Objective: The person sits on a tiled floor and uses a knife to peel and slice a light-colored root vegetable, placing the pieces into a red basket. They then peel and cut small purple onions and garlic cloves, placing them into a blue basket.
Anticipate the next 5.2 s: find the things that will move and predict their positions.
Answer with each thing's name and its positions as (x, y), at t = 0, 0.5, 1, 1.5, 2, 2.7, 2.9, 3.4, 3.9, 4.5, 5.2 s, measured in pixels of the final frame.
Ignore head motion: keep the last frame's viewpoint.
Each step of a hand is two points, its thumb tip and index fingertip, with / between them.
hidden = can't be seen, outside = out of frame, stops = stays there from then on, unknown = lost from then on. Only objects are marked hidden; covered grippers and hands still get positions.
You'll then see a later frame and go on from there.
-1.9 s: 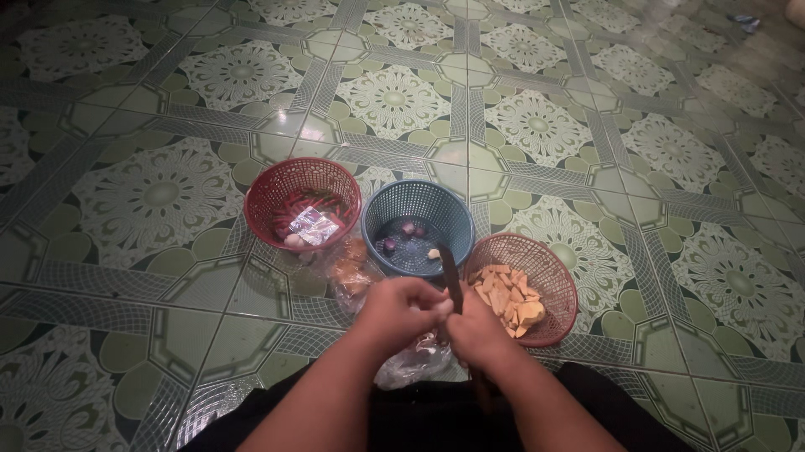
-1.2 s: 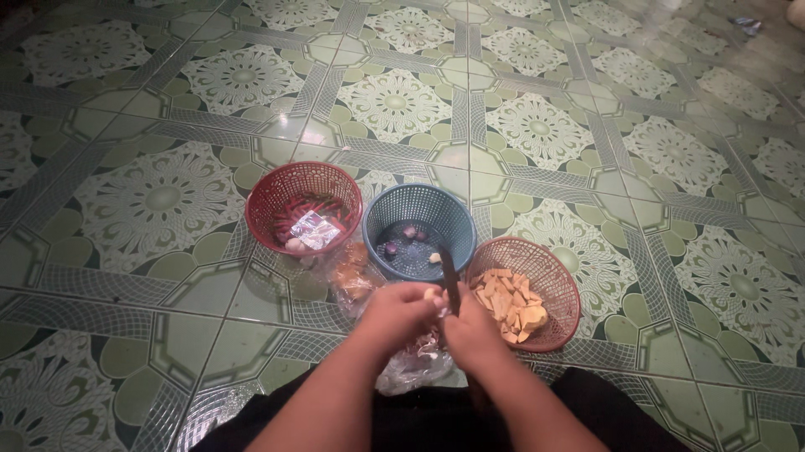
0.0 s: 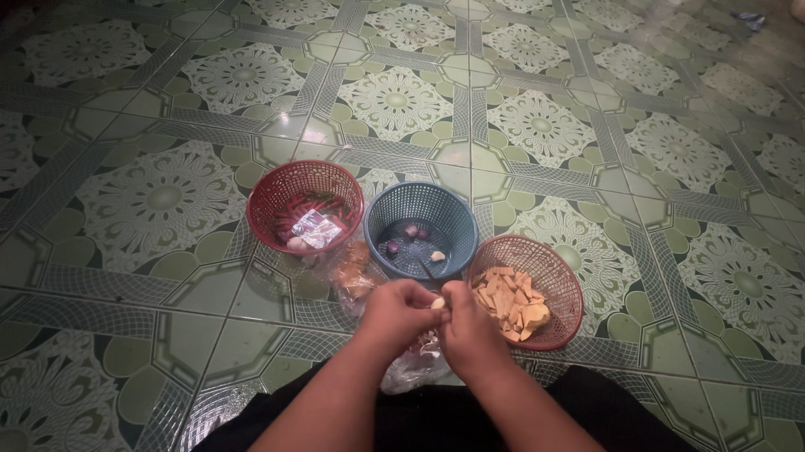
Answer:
dark-bladed knife: (438, 288) (457, 298) (458, 297) (454, 299) (443, 289) (459, 298) (456, 297) (457, 297) (451, 309) (460, 271) (476, 297)
small pale garlic clove: (438, 304) (444, 300) (420, 288) (427, 291) (438, 299) (421, 288) (428, 291) (433, 302) (410, 276) (384, 245) (384, 245)
partial garlic bulb: hidden hidden hidden hidden hidden (413, 321) (416, 326) hidden hidden (418, 305) (446, 314)
left hand: (446, 314)/(433, 307) (445, 304)/(442, 304) (420, 289)/(426, 288) (432, 300)/(425, 292) (443, 308)/(434, 300) (418, 295)/(431, 280) (426, 296)/(447, 288) (431, 304)/(442, 293) (423, 303)/(421, 314) (416, 299)/(421, 297) (440, 304)/(453, 303)
right hand: (442, 310)/(447, 292) (441, 302)/(445, 296) (447, 307)/(451, 284) (441, 306)/(452, 292) (442, 308)/(451, 291) (445, 307)/(444, 306) (442, 303)/(445, 294) (448, 300)/(447, 298) (426, 314)/(423, 302) (439, 285)/(437, 273) (454, 299)/(445, 290)

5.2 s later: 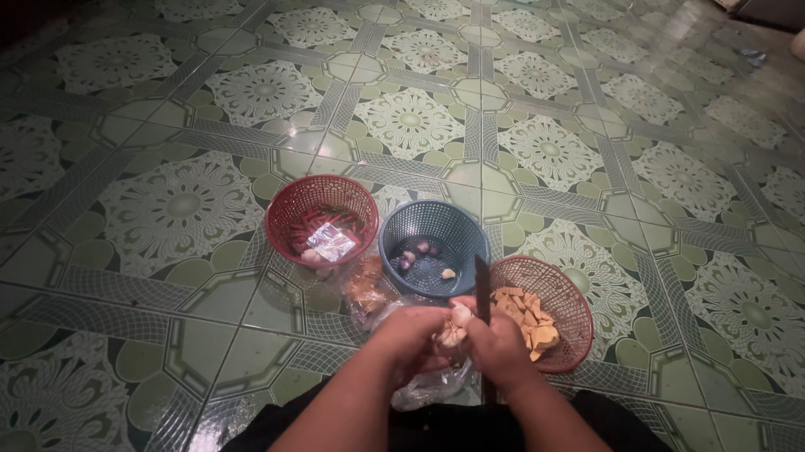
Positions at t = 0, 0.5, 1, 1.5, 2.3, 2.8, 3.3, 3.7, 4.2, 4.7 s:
dark-bladed knife: (484, 311) (481, 313) (485, 309) (480, 310) (471, 317) (461, 313) (459, 313) (459, 313) (470, 307) (466, 314)
partial garlic bulb: (454, 328) (447, 335) (449, 337) (453, 331) hidden hidden hidden hidden (436, 307) hidden
left hand: (449, 318)/(462, 316) (451, 322)/(458, 322) (452, 320)/(458, 324) (464, 331)/(464, 325) (445, 305)/(443, 309) (449, 322)/(443, 309) (451, 323)/(448, 317) (450, 331)/(451, 320) (455, 315)/(450, 293) (454, 317)/(457, 311)
right hand: (463, 313)/(453, 303) (465, 314)/(454, 313) (469, 305)/(458, 310) (469, 308)/(460, 318) (448, 323)/(449, 324) (452, 323)/(448, 316) (450, 323)/(453, 316) (443, 324)/(443, 324) (452, 310)/(460, 309) (455, 317)/(459, 313)

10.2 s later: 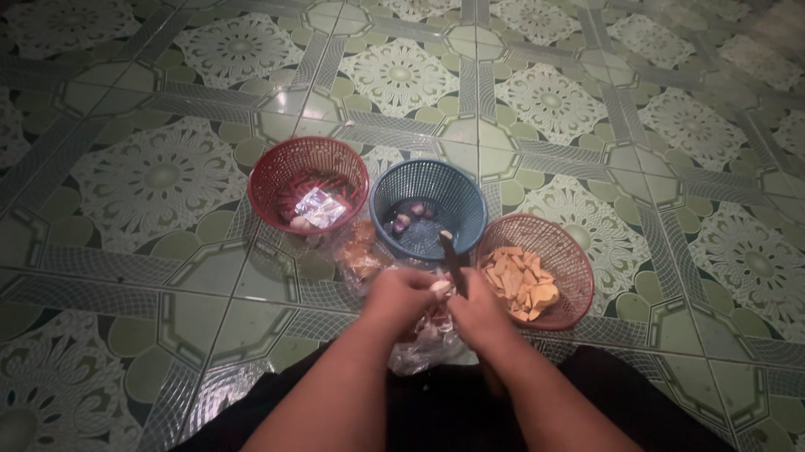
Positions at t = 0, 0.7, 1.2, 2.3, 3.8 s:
dark-bladed knife: (459, 284) (462, 286) (459, 281) (463, 283) (478, 276)
left hand: (438, 296)/(438, 292) (451, 294)/(452, 282) (445, 288)/(454, 273) (431, 289)/(435, 278) (426, 283)/(427, 284)

